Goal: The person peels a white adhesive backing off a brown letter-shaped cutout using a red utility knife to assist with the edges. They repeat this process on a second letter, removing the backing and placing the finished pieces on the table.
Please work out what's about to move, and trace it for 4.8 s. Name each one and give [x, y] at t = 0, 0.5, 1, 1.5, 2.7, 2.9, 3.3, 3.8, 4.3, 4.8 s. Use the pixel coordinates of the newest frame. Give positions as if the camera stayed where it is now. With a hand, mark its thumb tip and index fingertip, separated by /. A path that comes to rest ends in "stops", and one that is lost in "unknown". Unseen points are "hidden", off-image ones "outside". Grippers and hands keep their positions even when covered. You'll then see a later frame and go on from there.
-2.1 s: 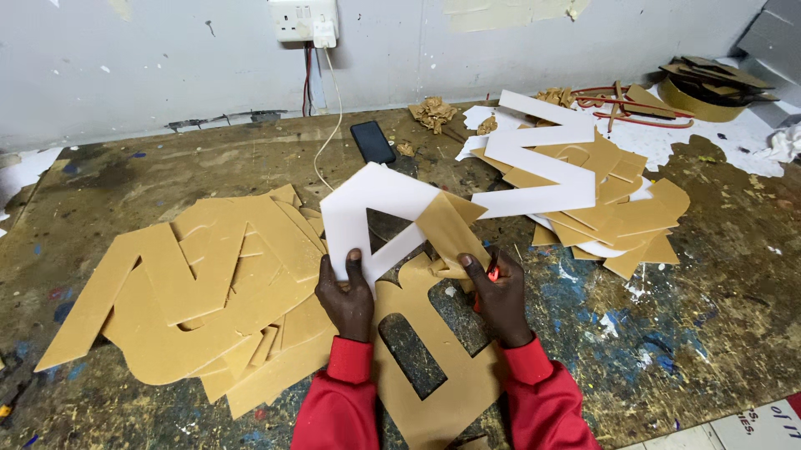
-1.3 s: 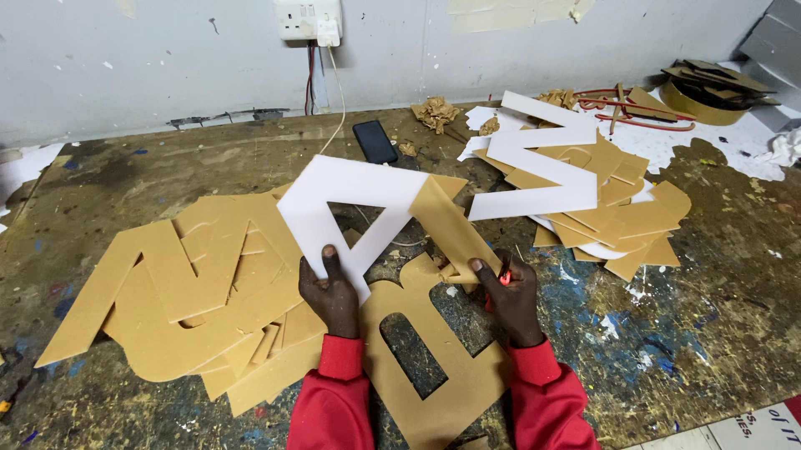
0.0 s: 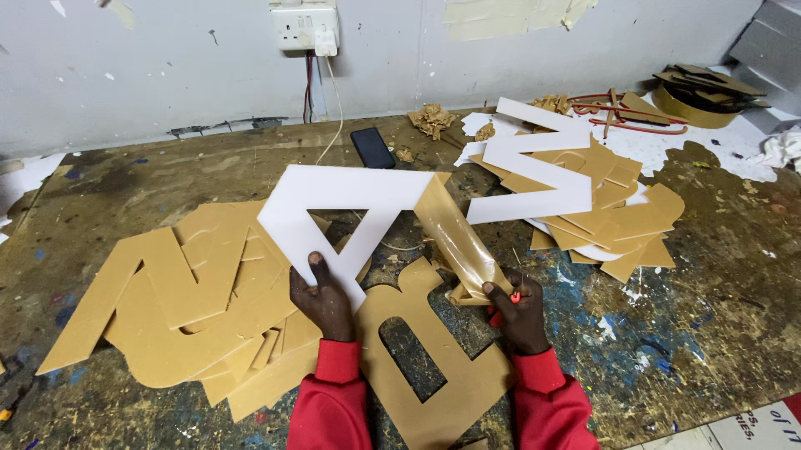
white letter A cutout: [367, 236] [362, 236] [368, 239] [382, 243] [373, 241] [372, 240] [366, 237] [373, 226] [404, 225] [455, 178]
brown backing paper: [463, 245] [469, 243] [481, 242] [483, 234] [463, 246] [447, 235] [441, 227] [438, 234] [457, 235] [457, 235]
red utility knife: [509, 301] [507, 310] [525, 302] [537, 294] [523, 266] [520, 280] [491, 279] [473, 277] [481, 310] [481, 310]
left hand: [308, 249]/[317, 258] [304, 247]/[315, 255] [311, 248]/[321, 253] [323, 247]/[332, 262] [314, 252]/[323, 253] [313, 253]/[322, 252] [308, 254]/[322, 255] [324, 253]/[335, 250] [369, 267]/[365, 249] [344, 263]/[341, 254]
right hand: [486, 279]/[493, 291] [503, 274]/[509, 280] [535, 261]/[542, 268] [559, 251]/[562, 261] [502, 250]/[510, 240] [458, 244]/[457, 242] [439, 271]/[447, 249] [446, 290]/[442, 271] [410, 303]/[400, 284] [496, 240]/[488, 233]

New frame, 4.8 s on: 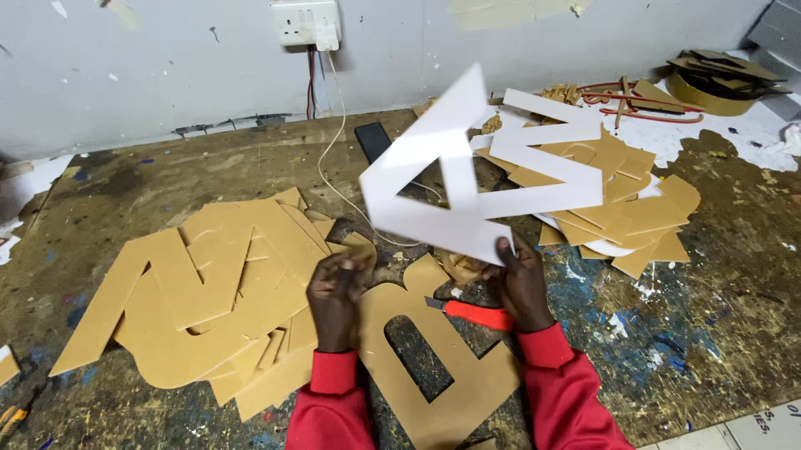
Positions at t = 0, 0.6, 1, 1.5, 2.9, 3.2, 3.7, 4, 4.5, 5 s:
white letter A cutout: [458, 175] [566, 164] stops
red utility knife: [474, 314] [474, 314] [474, 314] [474, 314] [470, 276] [491, 259] [550, 238] [608, 239] [601, 241] [561, 237]
brown paper-backed letter R cutout: [446, 342] [446, 342] [446, 342] [446, 342] [440, 336] [453, 320] [441, 261] [466, 257] [473, 236] [456, 241]
left hand: [346, 264]/[342, 254] [376, 265]/[377, 258] [385, 269]/[390, 264] [406, 277]/[407, 271] [397, 315]/[404, 268] [401, 303]/[392, 258] [398, 279]/[367, 254] [393, 268]/[357, 242] [347, 266]/[366, 246] [402, 269]/[381, 248]
right hand: [500, 239]/[492, 231] [528, 221]/[520, 214] [503, 228]/[495, 227] [468, 243]/[468, 248] [467, 268]/[455, 257] [475, 273]/[481, 248] [512, 256]/[531, 257] [563, 237]/[579, 236] [567, 231]/[579, 234] [517, 243]/[529, 227]

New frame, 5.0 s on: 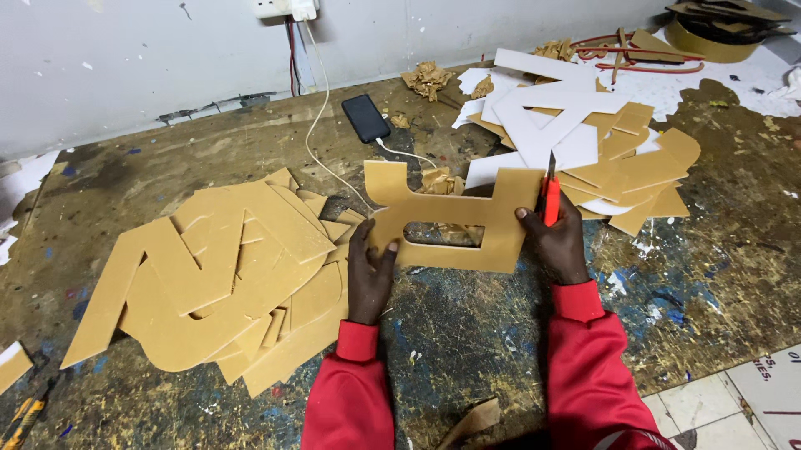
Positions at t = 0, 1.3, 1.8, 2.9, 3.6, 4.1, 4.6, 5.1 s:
brown backing paper: [442, 184] hidden [452, 215] [445, 64] [463, 81] stops
red utility knife: [551, 198] [516, 221] [487, 211] [439, 107] [493, 189] [521, 214] [464, 224] [417, 277]
brown paper-backed letter R cutout: [447, 210] [420, 231] [392, 217] [339, 164] [406, 194] [439, 204] [405, 187] [414, 192]
left hand: [395, 243]/[374, 223] [321, 251]/[304, 229] [299, 253]/[282, 239] [271, 223]/[260, 215] [307, 216]/[301, 202] [385, 210]/[404, 206] [343, 215]/[371, 201] [339, 216]/[381, 228]
right hand: [509, 208]/[522, 192] [487, 218]/[495, 192] [474, 227]/[478, 213] [426, 120]/[434, 104] [483, 171]/[479, 177] [506, 197]/[513, 200] [458, 223]/[451, 206] [407, 282]/[393, 271]

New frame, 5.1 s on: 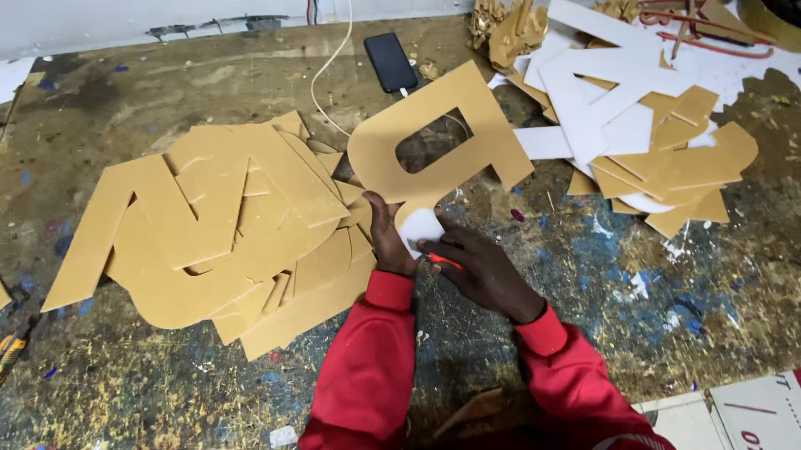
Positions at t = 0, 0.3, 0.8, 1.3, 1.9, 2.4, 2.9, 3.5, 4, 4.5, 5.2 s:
red utility knife: [443, 260] [447, 265] [437, 281] [439, 286] [450, 282] [443, 256] [421, 262] [422, 261] [415, 264] stops
brown paper-backed letter R cutout: [454, 166] [454, 179] [466, 184] [464, 182] [458, 179] [434, 166] [436, 173] [444, 174] [446, 176] [438, 178] [439, 178]
left hand: [365, 182]/[409, 200] [384, 202]/[394, 185] [403, 205]/[438, 200] [403, 187]/[443, 198] [390, 198]/[422, 213] [363, 204]/[380, 194] [368, 204]/[379, 195] [348, 205]/[396, 178] [353, 202]/[390, 180] [366, 200]/[369, 181] [366, 210]/[372, 188]
right hand: [432, 264]/[419, 250] [422, 273]/[422, 248] [425, 285]/[417, 261] [423, 286]/[418, 270] [422, 282]/[427, 279] [431, 262]/[447, 237] [419, 279]/[406, 261] [420, 278]/[405, 266] [423, 277]/[403, 260] stops

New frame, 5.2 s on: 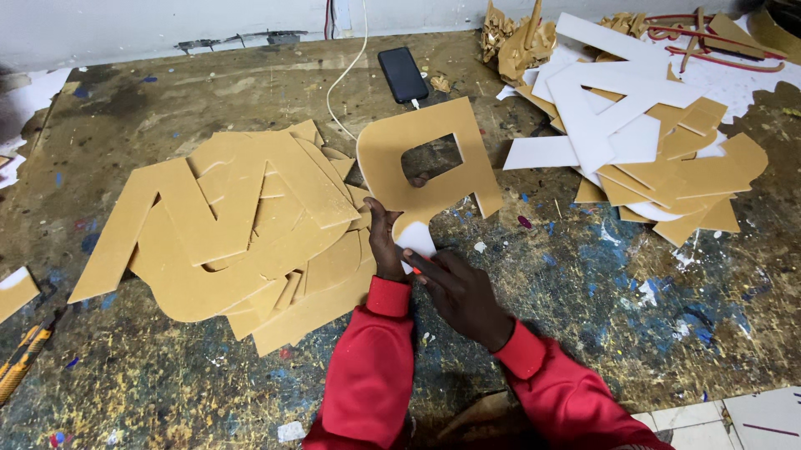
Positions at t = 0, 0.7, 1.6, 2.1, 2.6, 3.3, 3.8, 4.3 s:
left hand: [374, 213]/[380, 193] [384, 206]/[388, 181] [371, 209]/[388, 194] [383, 204]/[391, 183] [381, 199]/[394, 178] [382, 217]/[378, 194] [382, 199]/[399, 180] [381, 195]/[406, 184]

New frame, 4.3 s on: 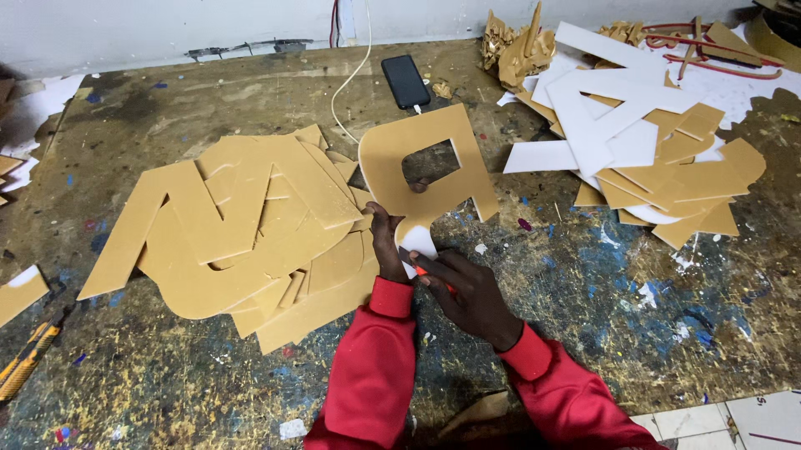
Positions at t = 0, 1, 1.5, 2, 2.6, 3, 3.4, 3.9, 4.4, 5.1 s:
red utility knife: [424, 273] [436, 255] [431, 250] [432, 257] [435, 256] [425, 262] [438, 253] [437, 253] [463, 240] [450, 238]
left hand: [384, 191]/[409, 182] [381, 198]/[413, 193] [378, 189]/[410, 191] [372, 197]/[408, 201] [368, 198]/[399, 207] [391, 200]/[408, 207] [393, 212]/[409, 197] [417, 232]/[388, 205] [384, 207]/[416, 211] [410, 207]/[418, 192]
right hand: [427, 274]/[408, 258] [419, 251]/[417, 227] [410, 243]/[412, 231] [417, 254]/[411, 238] [411, 251]/[411, 240] [413, 258]/[404, 242] [417, 247]/[416, 237] [418, 245]/[415, 241] [442, 224]/[449, 216] [425, 234]/[427, 226]

